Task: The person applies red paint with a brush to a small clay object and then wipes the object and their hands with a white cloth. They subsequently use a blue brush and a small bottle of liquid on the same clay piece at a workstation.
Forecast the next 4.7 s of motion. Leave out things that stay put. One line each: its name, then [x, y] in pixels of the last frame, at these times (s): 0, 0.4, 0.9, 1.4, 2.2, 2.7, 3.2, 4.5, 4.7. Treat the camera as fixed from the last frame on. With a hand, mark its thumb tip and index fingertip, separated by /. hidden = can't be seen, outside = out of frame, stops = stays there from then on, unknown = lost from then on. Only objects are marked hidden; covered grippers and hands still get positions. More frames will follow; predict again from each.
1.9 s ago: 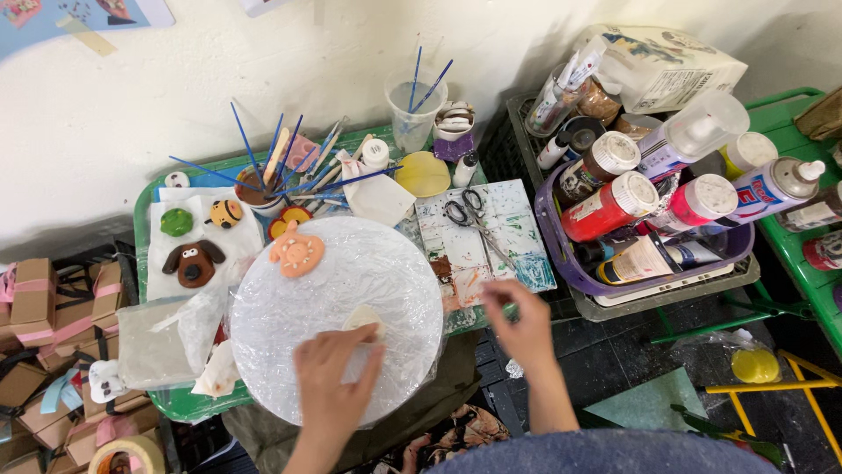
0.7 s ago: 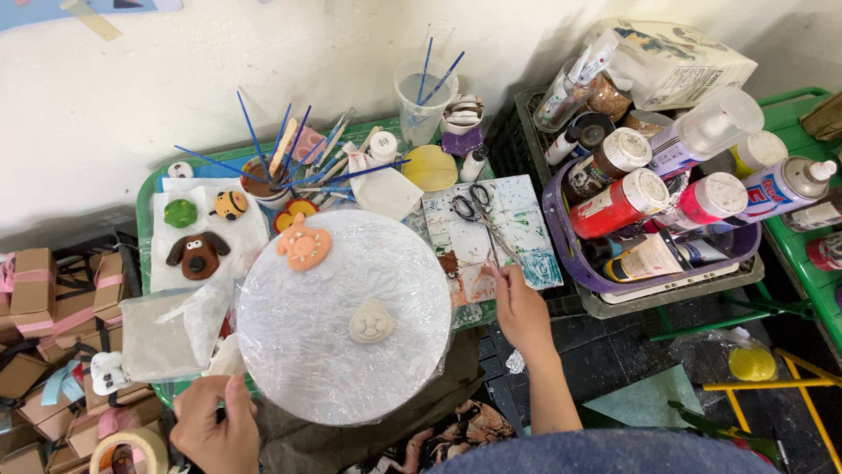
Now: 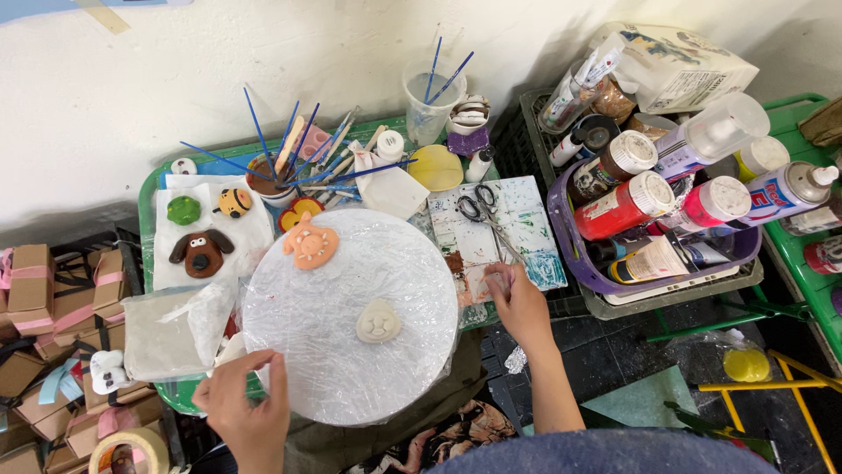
pink tweezers: [501, 261] [499, 256] [520, 342] [514, 310] [396, 283] [326, 386] hidden [298, 323] [296, 316]
left hand: [276, 357]/[267, 357] [285, 352]/[275, 352] [288, 336]/[279, 327] [271, 309]/[265, 310] [225, 424]/[223, 410] [314, 394]/[309, 380] [305, 386]/[297, 385] [308, 338]/[296, 315] [341, 352]/[324, 319]
right hand: [490, 279]/[494, 273] [489, 276]/[494, 271] [496, 363]/[512, 354] [488, 329]/[517, 328] [394, 289]/[391, 272] [338, 385]/[338, 370] [375, 364]/[371, 353] [462, 300]/[468, 290] [493, 293]/[500, 282]

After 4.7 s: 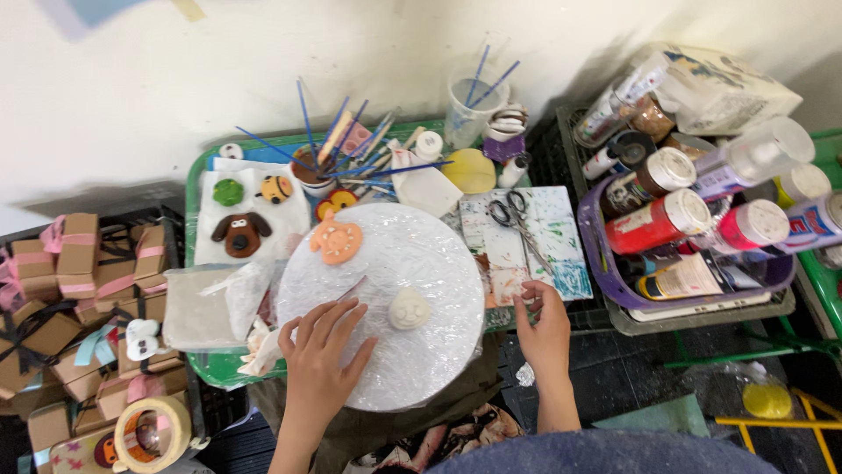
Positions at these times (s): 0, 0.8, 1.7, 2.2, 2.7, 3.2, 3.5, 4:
white clay face: [408, 309] [409, 311] [385, 322] stops
left hand: [369, 339]/[356, 306] [409, 345]/[393, 296] [389, 346]/[372, 300] [421, 350]/[406, 301] [432, 341]/[439, 324] [391, 323]/[402, 308] [373, 314]/[377, 291] [322, 330]/[315, 305]
right hand: [517, 299]/[525, 289] [477, 323]/[481, 305] [473, 321]/[476, 305] [483, 321]/[488, 300] [457, 353]/[456, 320] [530, 327]/[518, 315] [512, 275]/[511, 253] [421, 155]/[425, 128]

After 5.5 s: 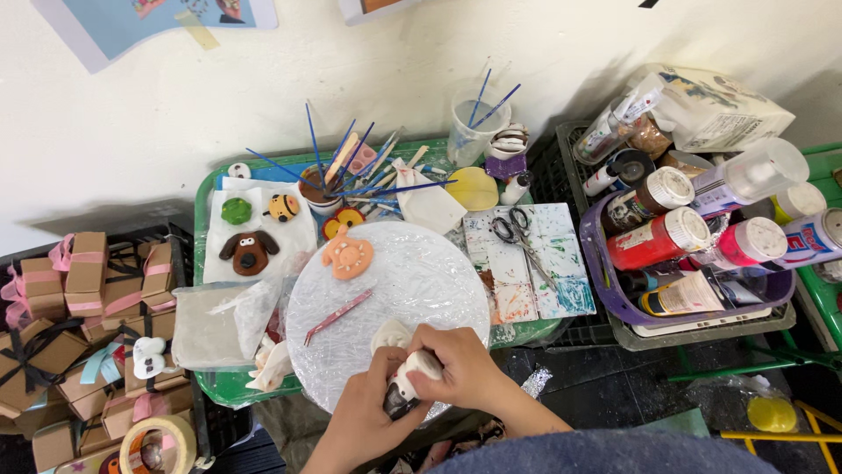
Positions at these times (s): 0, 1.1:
small bottle with white cap: [410, 382] [346, 354]
white cloth: [429, 204] [445, 179]
left hand: [429, 406]/[412, 358] [363, 363]/[340, 335]
right hand: [409, 377]/[418, 357] [470, 167]/[480, 156]

